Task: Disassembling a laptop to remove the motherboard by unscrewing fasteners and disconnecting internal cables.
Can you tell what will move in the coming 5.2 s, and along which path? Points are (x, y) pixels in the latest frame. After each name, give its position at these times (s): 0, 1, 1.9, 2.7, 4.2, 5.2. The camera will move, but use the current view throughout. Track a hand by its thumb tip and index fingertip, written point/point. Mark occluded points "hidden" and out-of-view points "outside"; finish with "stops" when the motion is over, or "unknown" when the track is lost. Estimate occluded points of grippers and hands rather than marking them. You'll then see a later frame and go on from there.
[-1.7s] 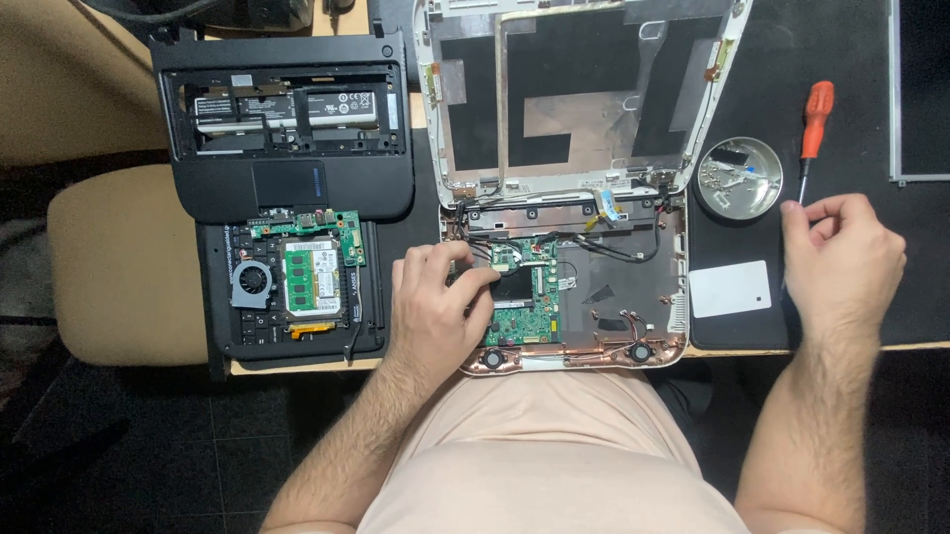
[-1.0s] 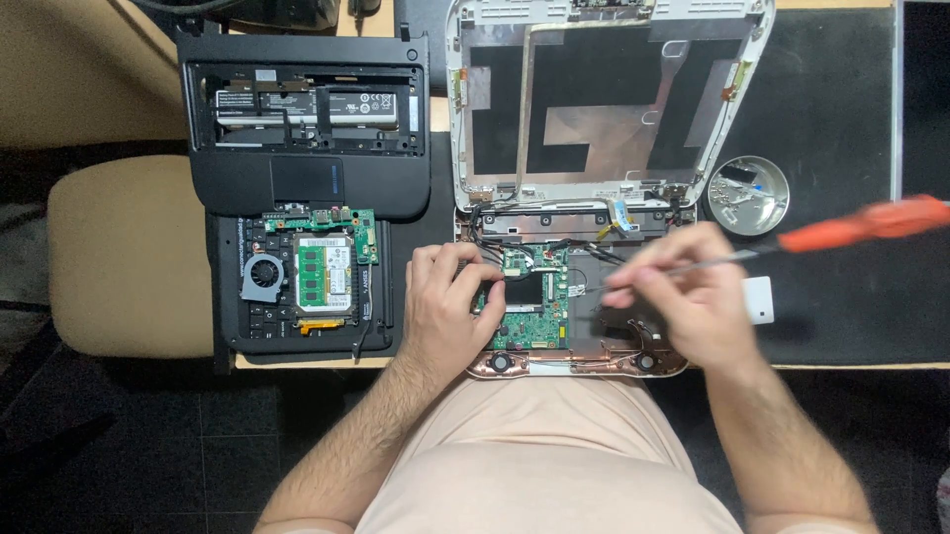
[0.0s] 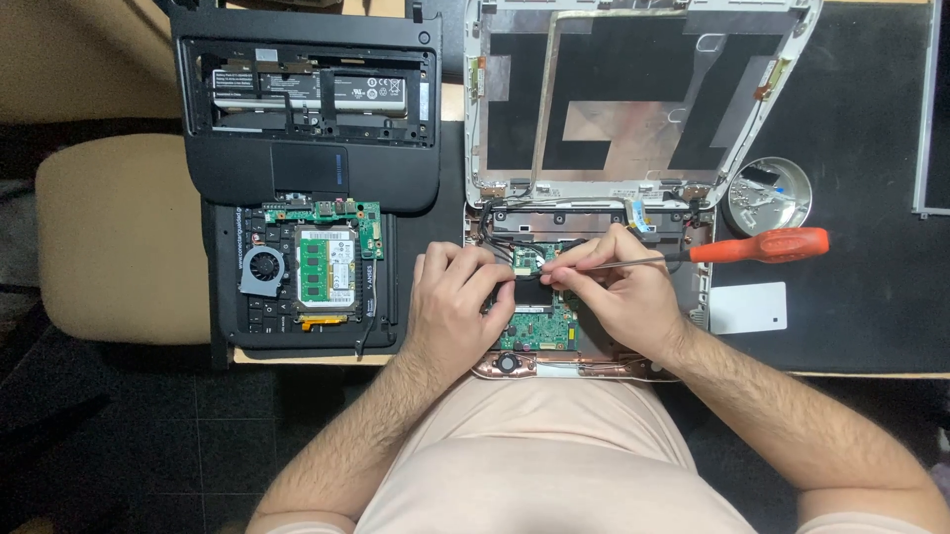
orange-handled screwdriver: (686, 257) (689, 249) (685, 238) (902, 280) (928, 302) (572, 195)
left hand: (509, 279)/(509, 281) (510, 278)/(510, 279) (509, 280)/(513, 282) (529, 287)/(517, 278) (469, 290)/(476, 281) (501, 269)/(494, 257)
right hand: (556, 272)/(575, 265) (560, 271)/(577, 265) (558, 271)/(575, 263) (745, 301)/(770, 303) (821, 314)/(786, 300) (529, 233)/(524, 224)

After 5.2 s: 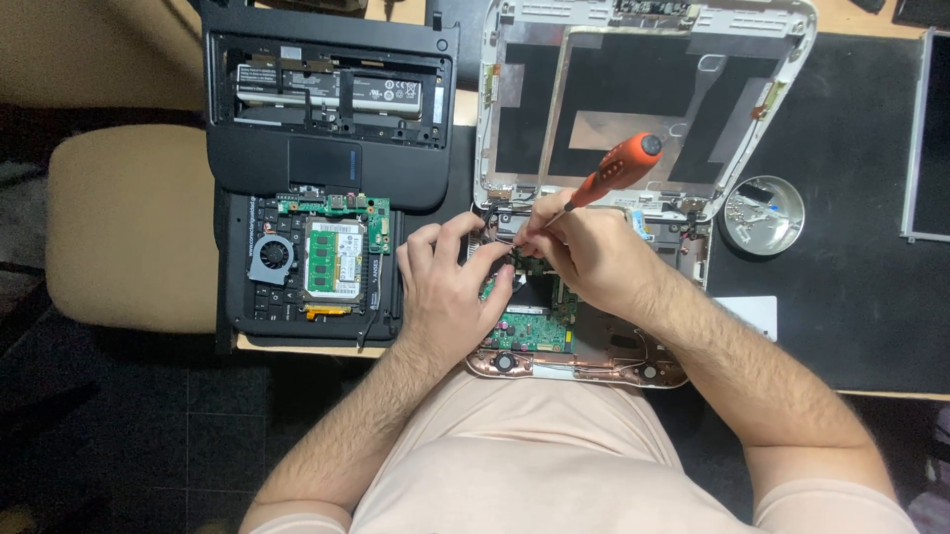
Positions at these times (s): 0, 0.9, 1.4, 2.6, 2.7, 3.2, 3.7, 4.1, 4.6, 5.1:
orange-handled screwdriver: (579, 199) (554, 212) (549, 203) (539, 212) (539, 211) (547, 214) (575, 192) (584, 195) (601, 181) (872, 211)
left hand: (507, 267)/(501, 255) (540, 226)/(558, 228) (549, 232)/(553, 182) (530, 230)/(545, 232) (530, 231)/(537, 231) (537, 231)/(545, 229) (481, 237)/(496, 226) (505, 267)/(504, 255) (507, 267)/(503, 254) (511, 289)/(503, 273)
right hand: (535, 233)/(531, 224) (536, 243)/(527, 245) (521, 236)/(521, 248) (527, 244)/(514, 245) (522, 243)/(512, 246) (524, 246)/(529, 253) (524, 234)/(513, 225) (531, 236)/(509, 222) (542, 231)/(516, 211) (704, 236)/(672, 243)

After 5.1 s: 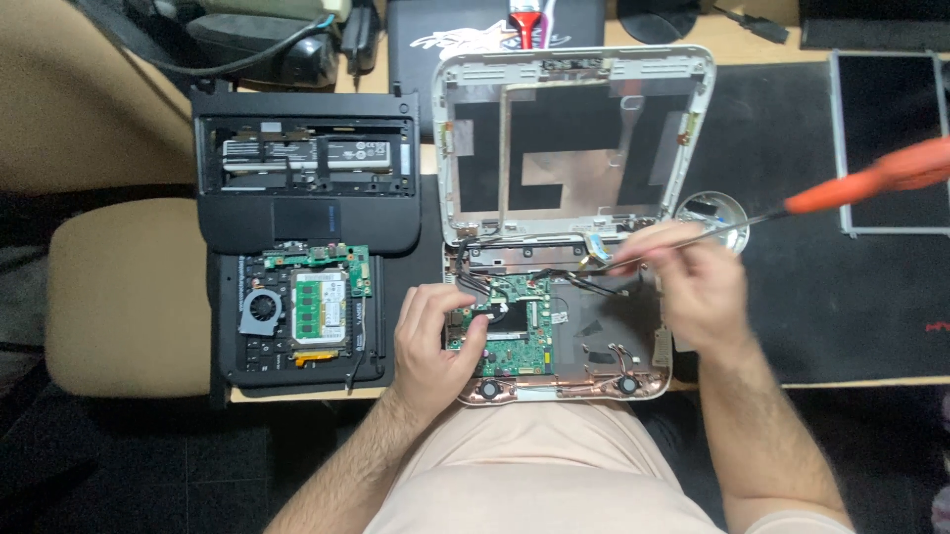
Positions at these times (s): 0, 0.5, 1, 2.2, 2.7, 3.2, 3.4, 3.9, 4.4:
orange-handled screwdriver: (781, 209) (943, 221) (897, 315) (621, 333) (594, 360) (575, 385) (579, 395) (569, 384) (577, 387)
left hand: (484, 314)/(475, 300) (460, 298)/(467, 295) (450, 302)/(453, 297) (476, 319)/(485, 323) (489, 325)/(498, 324) (572, 395)/(590, 390) (588, 412)/(580, 393) (566, 384)/(584, 391) (569, 384)/(585, 389)
right hand: (646, 247)/(622, 256) (803, 208)/(787, 209) (769, 288)/(740, 263) (550, 357)/(546, 353) (546, 357)/(540, 364) (552, 363)/(562, 368) (548, 369)/(560, 377) (552, 364)/(564, 378) (559, 365)/(556, 376)

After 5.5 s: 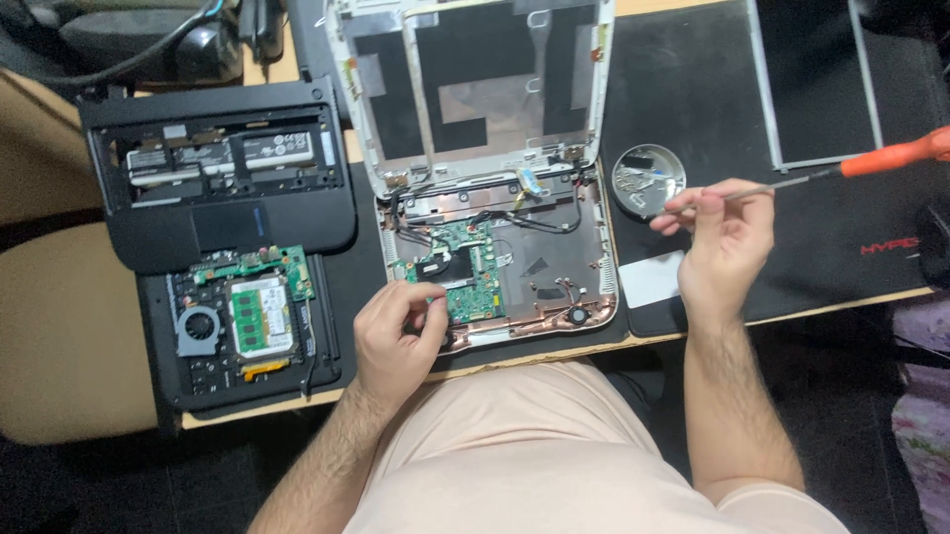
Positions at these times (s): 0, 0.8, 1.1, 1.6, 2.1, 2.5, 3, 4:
orange-handled screwdriver: (836, 171) (633, 232) (466, 284) (432, 309) (410, 347) (410, 351) (398, 352) (380, 356)
left hand: (437, 295)/(445, 293) (396, 313)/(404, 302) (402, 341)/(397, 309) (402, 342)/(395, 311) (399, 338)/(417, 335) (417, 333)/(403, 344) (408, 344)/(413, 339) (406, 342)/(402, 342)
right hand: (714, 187)/(703, 188) (545, 260)/(535, 269) (431, 312)/(422, 310) (416, 326)/(419, 326) (430, 328)/(433, 336) (412, 342)/(429, 341) (408, 343)/(401, 336) (408, 339)/(397, 351)

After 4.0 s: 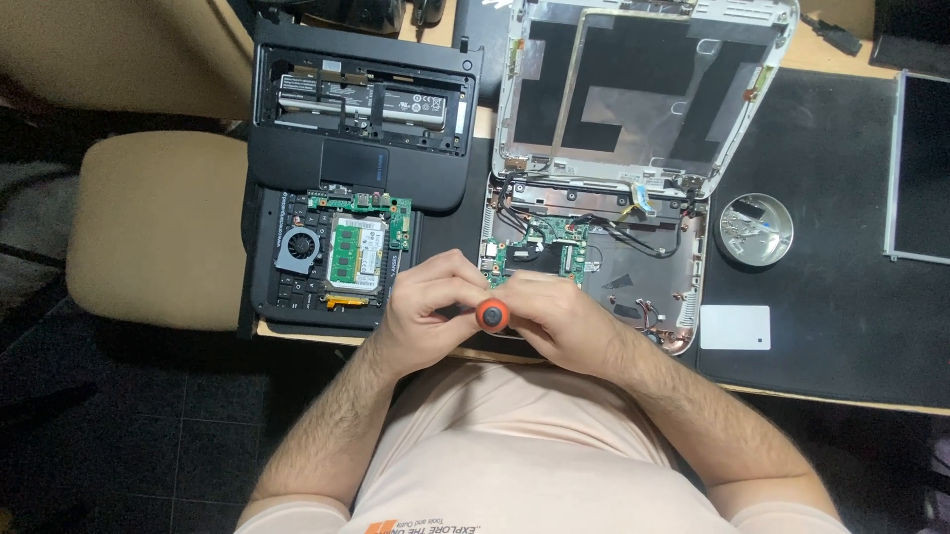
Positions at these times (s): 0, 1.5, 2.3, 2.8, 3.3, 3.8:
orange-handled screwdriver: (491, 314) outside (842, 224) stops
left hand: (505, 311)/(501, 310) (519, 288)/(529, 288) (517, 288)/(522, 293) (518, 289)/(523, 294) (502, 282)/(516, 279) (476, 282)/(496, 263)
right hand: (496, 311)/(483, 319) (840, 225)/(819, 220) (821, 304)/(825, 292) (818, 303)/(836, 296) (702, 300)/(689, 296) (590, 305)/(585, 288)

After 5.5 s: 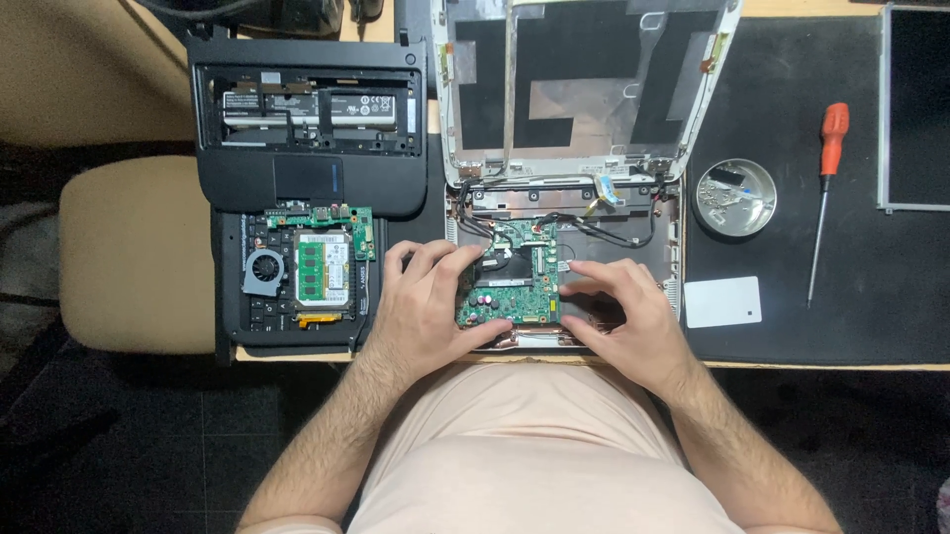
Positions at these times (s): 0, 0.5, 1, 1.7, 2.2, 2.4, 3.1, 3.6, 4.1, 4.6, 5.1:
green motherboard: (511, 274) (512, 290) (509, 305) (513, 323) (518, 320) (514, 316) (512, 301) (537, 291) stops
left hand: (507, 323)/(481, 248) (509, 339)/(465, 276) (503, 359)/(448, 287) (505, 379)/(449, 310) (518, 378)/(462, 329) (516, 375)/(462, 326) (517, 362)/(460, 321) (478, 306)/(480, 274) (469, 296)/(481, 275) (475, 300)/(487, 281) (473, 314)/(480, 287)
right hand: (565, 314)/(569, 264) (562, 330)/(564, 305) (567, 342)/(558, 305) (574, 317)/(568, 274) (580, 290)/(575, 255) (589, 262)/(573, 244) (558, 303)/(562, 230) (584, 296)/(577, 263) (589, 298)/(581, 273) (605, 291)/(587, 269) (602, 297)/(594, 269)

